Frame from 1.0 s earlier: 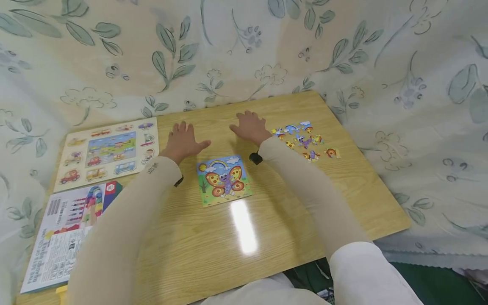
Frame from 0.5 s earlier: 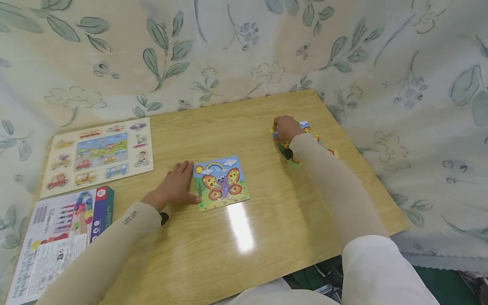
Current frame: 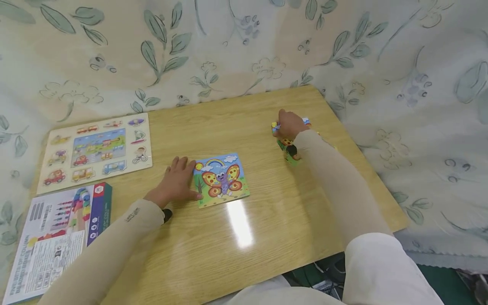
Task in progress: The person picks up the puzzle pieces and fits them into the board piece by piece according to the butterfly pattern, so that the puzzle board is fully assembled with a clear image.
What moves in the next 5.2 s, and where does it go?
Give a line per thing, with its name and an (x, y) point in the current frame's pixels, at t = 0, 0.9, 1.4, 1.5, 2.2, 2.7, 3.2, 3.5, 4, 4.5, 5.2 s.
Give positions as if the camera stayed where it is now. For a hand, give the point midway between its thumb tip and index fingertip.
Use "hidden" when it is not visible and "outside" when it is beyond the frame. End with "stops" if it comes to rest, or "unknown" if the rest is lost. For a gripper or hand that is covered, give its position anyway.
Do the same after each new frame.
sun corner puzzle piece: (275, 128) (202, 164) stops
rainbow puzzle piece: (289, 126) (289, 126) (289, 126) (289, 126) (290, 125) (290, 124) (289, 124) (290, 123) (289, 124) (283, 121) (236, 148)
right hand: (277, 127) (207, 165) (206, 161) (206, 160) (293, 124) (293, 124) (292, 123) (293, 124) (292, 124) (288, 116) (236, 141)

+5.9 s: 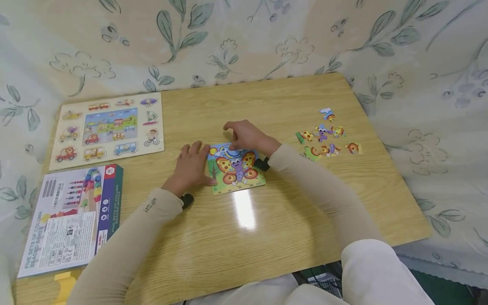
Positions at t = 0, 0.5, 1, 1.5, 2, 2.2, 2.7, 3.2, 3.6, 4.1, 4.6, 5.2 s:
rainbow puzzle piece: (231, 152) (232, 152) (233, 144) (231, 153) (236, 159) (236, 159) (236, 159) (236, 159) (236, 159) (234, 166) (241, 146) (230, 152)
right hand: (227, 139) (226, 139) (230, 137) (228, 149) (231, 155) (232, 153) (233, 156) (234, 157) (232, 156) (225, 157) (242, 141) (241, 148)

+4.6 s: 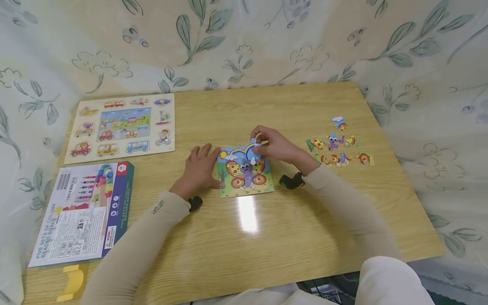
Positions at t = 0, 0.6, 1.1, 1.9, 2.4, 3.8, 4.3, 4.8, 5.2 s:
rainbow puzzle piece: (252, 152) (241, 157) (240, 156) (242, 154) stops
cloud corner puzzle piece: (339, 123) (339, 123) (339, 123) (339, 123) (339, 123) (298, 121) (259, 148) stops
right hand: (253, 145) (251, 152) (247, 155) (256, 146) (320, 137) (300, 119) (258, 147) stops

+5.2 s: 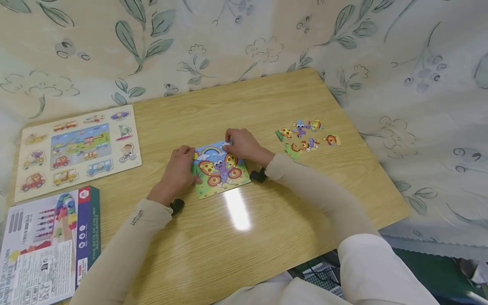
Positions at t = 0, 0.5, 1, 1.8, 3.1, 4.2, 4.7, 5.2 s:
yellow wing and tree puzzle piece: (284, 134) (281, 134) (282, 132) (201, 168) stops
purple butterfly face puzzle piece: (301, 129) (301, 129) (301, 129) (301, 129) (301, 129) (220, 160) stops
right hand: (226, 146) (272, 128) (284, 131) (208, 165) (226, 145) (219, 158) (215, 163) (214, 162)

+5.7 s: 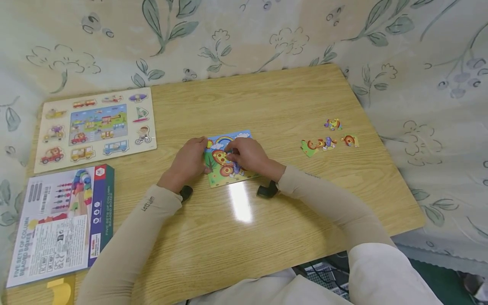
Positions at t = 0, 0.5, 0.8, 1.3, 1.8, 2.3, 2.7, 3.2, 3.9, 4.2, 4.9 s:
yellow spotted wing puzzle piece: (333, 124) (333, 124) (333, 123) (332, 122) (287, 127) (254, 139) (248, 149) (248, 151) (249, 150) stops
right hand: (227, 155) (231, 150) (303, 119) (334, 127) (285, 120) (255, 135) (250, 145) (248, 149) (246, 145) (247, 145) (310, 150)

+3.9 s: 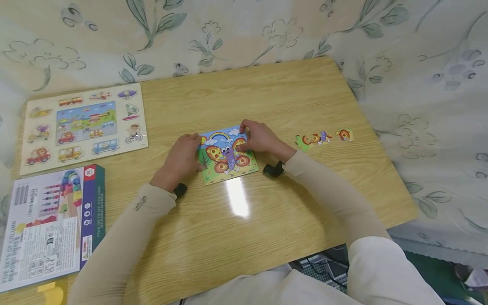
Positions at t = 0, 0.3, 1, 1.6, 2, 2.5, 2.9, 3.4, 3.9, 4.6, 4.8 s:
green corner puzzle piece: (303, 142) (303, 142) (305, 140) (300, 132) (298, 134) (284, 136) (229, 162) (217, 171) stops
right hand: (240, 142) (241, 142) (305, 145) (301, 136) (302, 138) (291, 138) (237, 159) (222, 165) (220, 165) unknown

